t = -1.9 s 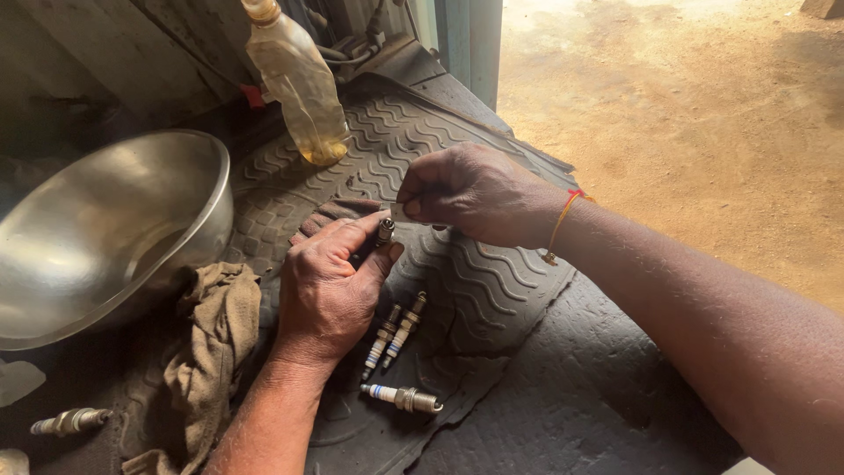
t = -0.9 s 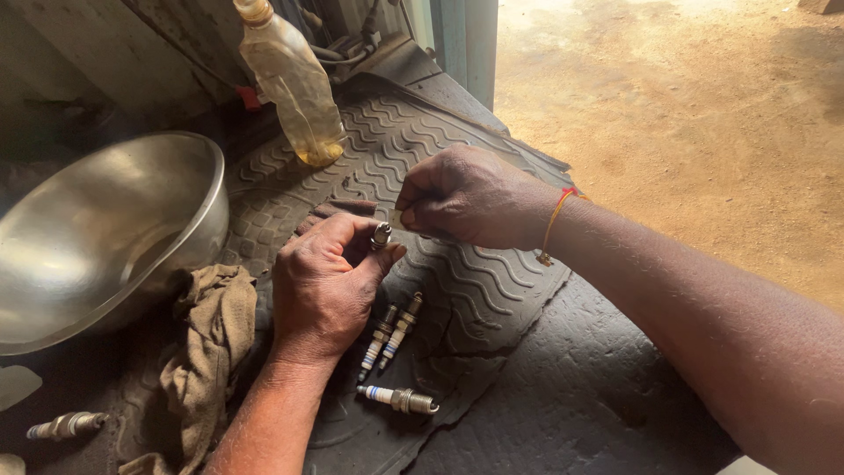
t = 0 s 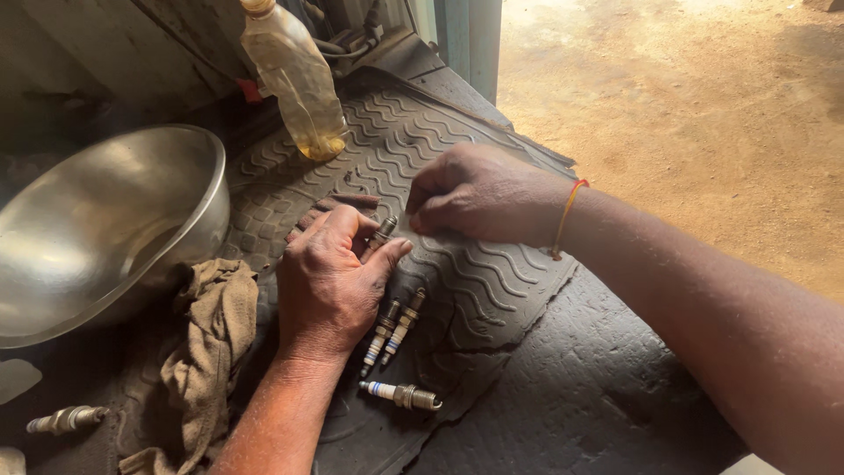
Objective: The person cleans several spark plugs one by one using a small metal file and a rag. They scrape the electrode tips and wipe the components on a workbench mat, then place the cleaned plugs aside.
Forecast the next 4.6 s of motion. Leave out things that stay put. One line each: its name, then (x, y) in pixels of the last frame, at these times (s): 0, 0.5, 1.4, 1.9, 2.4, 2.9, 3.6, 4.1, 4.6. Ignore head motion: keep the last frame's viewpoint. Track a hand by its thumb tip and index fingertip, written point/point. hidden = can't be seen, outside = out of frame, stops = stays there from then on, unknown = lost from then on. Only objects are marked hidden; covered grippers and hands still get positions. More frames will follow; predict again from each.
left hand: (408, 244)/(372, 236) (405, 247)/(385, 230) (393, 251)/(381, 236) (389, 249)/(381, 238) (388, 251)/(372, 242) (390, 252)/(374, 243) (388, 238)/(372, 242) (382, 232)/(367, 247) (394, 247)/(370, 233)
right hand: (420, 221)/(417, 223) (419, 220)/(416, 210) (416, 234)/(426, 226) (417, 225)/(432, 219) (416, 233)/(430, 228) (419, 230)/(427, 228) (421, 234)/(427, 231) (424, 241)/(428, 234) (423, 242)/(427, 235)

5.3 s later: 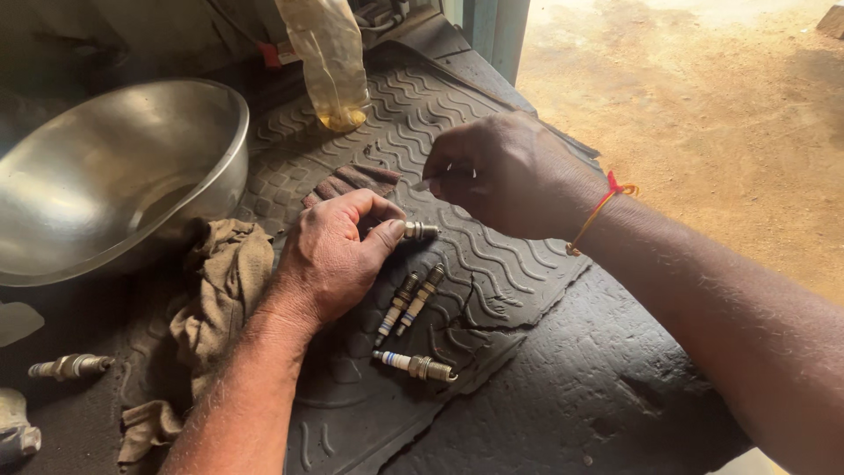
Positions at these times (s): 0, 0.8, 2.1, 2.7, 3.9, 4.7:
small flat metal file: (422, 186) (419, 200) (424, 212) (422, 207) (434, 217) (440, 201)
left hand: (400, 225)/(396, 219) (401, 223)/(397, 217) (409, 207)/(392, 220) (405, 195)/(376, 237) (410, 201)/(378, 242) (419, 227)/(399, 221)
right hand: (433, 188)/(435, 176) (432, 187)/(428, 177) (435, 208)/(431, 197) (432, 198)/(431, 190) (440, 218)/(442, 205) (443, 199)/(446, 189)

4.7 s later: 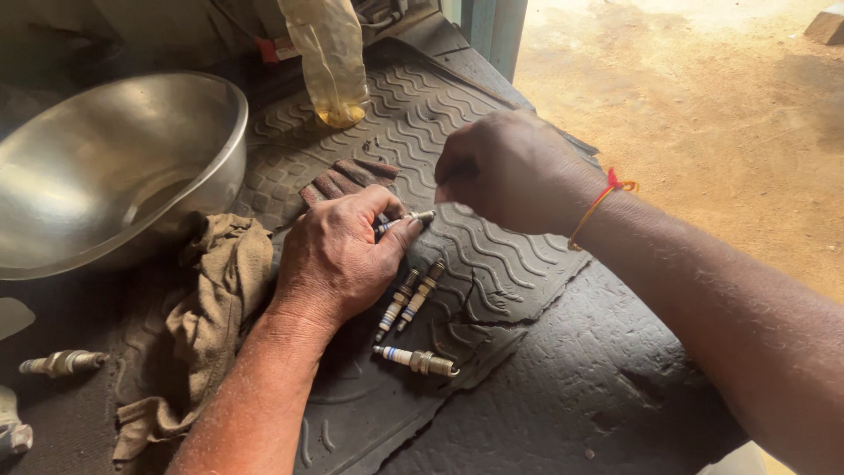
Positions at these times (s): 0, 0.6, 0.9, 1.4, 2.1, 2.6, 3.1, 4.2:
left hand: (419, 222)/(399, 216) (415, 221)/(401, 217) (413, 215)/(401, 217) (407, 202)/(388, 215) (410, 219)/(390, 217) (418, 220)/(396, 217) (410, 219)/(391, 214) (415, 212)/(390, 210)
right hand: (444, 195)/(446, 184) (437, 203)/(440, 194) (446, 203)/(445, 195) (444, 204)/(443, 195) (444, 206)/(442, 196) (430, 200)/(442, 189) (445, 213)/(443, 201) (443, 206)/(441, 192)

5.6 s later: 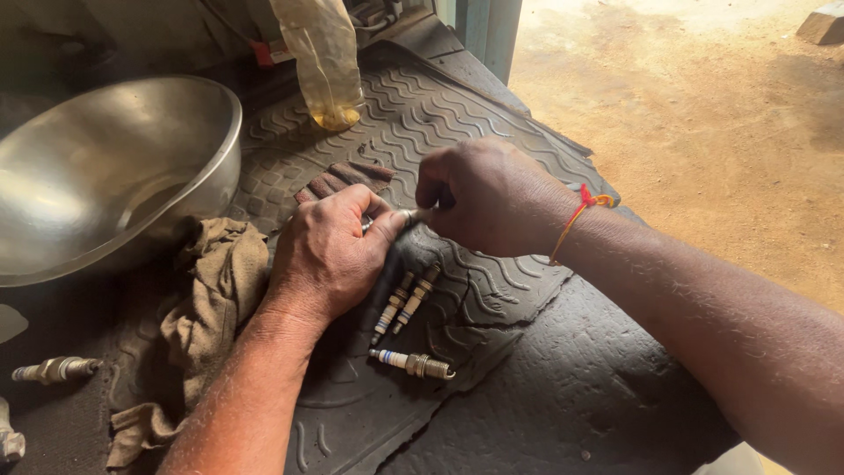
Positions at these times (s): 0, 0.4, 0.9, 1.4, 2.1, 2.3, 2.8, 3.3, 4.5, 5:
small flat metal file: (422, 214) (421, 203) (423, 210) (437, 171) (426, 174) (428, 178) (422, 177) (426, 183) (424, 161) (420, 161)
slim spark plug: (398, 218) (398, 222) (398, 219) (400, 224) (408, 276) (413, 267) (404, 271) hidden hidden hidden
thick spark plug with blue stripes: (413, 364) (413, 364) (413, 364) (413, 364) (413, 364) (413, 364) (413, 364) (433, 348) (359, 160) (342, 177)
left hand: (399, 212)/(380, 221) (418, 220)/(385, 216) (409, 211)/(383, 223) (418, 225)/(393, 220) (440, 311)/(402, 256) (408, 292)/(384, 263) (405, 306)/(379, 298) (458, 386)/(411, 344) (385, 171)/(350, 155) (178, 294)/(198, 262)
right hand: (429, 221)/(434, 207) (425, 204)/(434, 190) (429, 218)/(432, 200) (437, 172)/(446, 163) (435, 179)/(438, 165) (435, 179)/(438, 166) (432, 180)/(435, 167) (429, 181)/(434, 169) (430, 163)/(436, 154) (428, 163)/(434, 153)

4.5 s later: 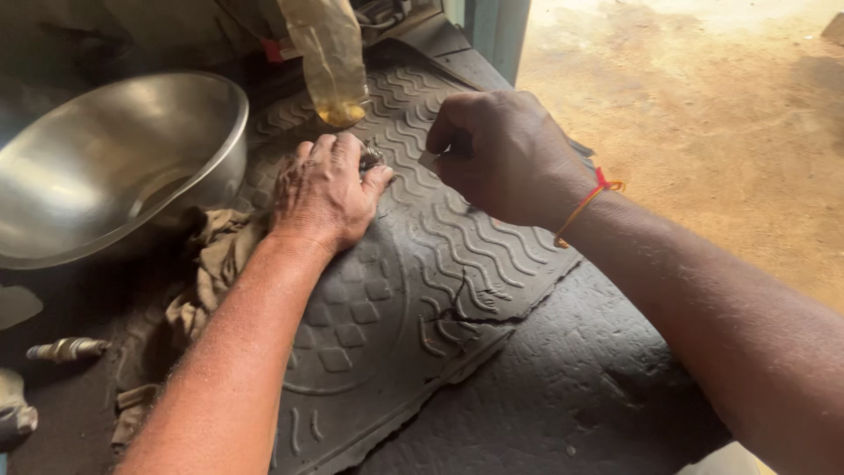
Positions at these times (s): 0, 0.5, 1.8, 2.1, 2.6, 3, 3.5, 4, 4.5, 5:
small flat metal file: (429, 160) (425, 160) (408, 186) (421, 182) (417, 200) (416, 201) (413, 203) (417, 207) (407, 201) (408, 204)
thick spark plug with blue stripes: (368, 158) (350, 176) stops
thick dirty spark plug: (69, 350) hidden (377, 200) (376, 196) (380, 195) (375, 198) (377, 198) (384, 202) (376, 200) (375, 204)
left hand: (393, 170)/(359, 153) (192, 285)/(211, 255) (401, 224)/(388, 195) (407, 221)/(391, 196) (406, 222)/(392, 193) (409, 224)/(391, 199) (410, 225)/(392, 202) (416, 227)/(394, 207) (411, 225)/(383, 209) (414, 226)/(381, 214)
right hand: (435, 162)/(441, 153) (433, 162)/(439, 152) (421, 187)/(413, 175) (430, 189)/(426, 190) (431, 202)/(425, 201) (428, 199)/(423, 201) (427, 202)/(422, 205) (427, 206)/(423, 209) (419, 200)/(414, 203) (418, 204)/(414, 209)

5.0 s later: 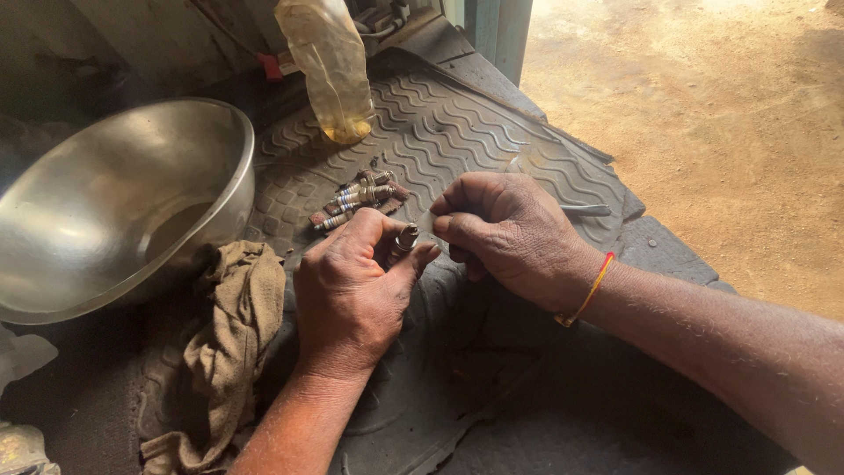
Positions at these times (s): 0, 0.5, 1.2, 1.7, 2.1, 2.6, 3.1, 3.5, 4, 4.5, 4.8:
left hand: (434, 246)/(398, 236) (429, 249)/(403, 230) (423, 251)/(408, 217) (424, 255)/(408, 226) (427, 253)/(411, 220) (429, 251)/(413, 233) (436, 248)/(410, 240) (429, 249)/(410, 229) (427, 251)/(404, 226) stops
right hand: (438, 224)/(432, 228) (443, 213)/(438, 210) (438, 217)/(432, 211) (434, 222)/(436, 227) (435, 220)/(438, 231) (437, 228)/(437, 237) (441, 254)/(431, 240) (430, 219)/(436, 220) (445, 231)/(444, 220) (435, 239)/(441, 234) (434, 221)/(446, 216)

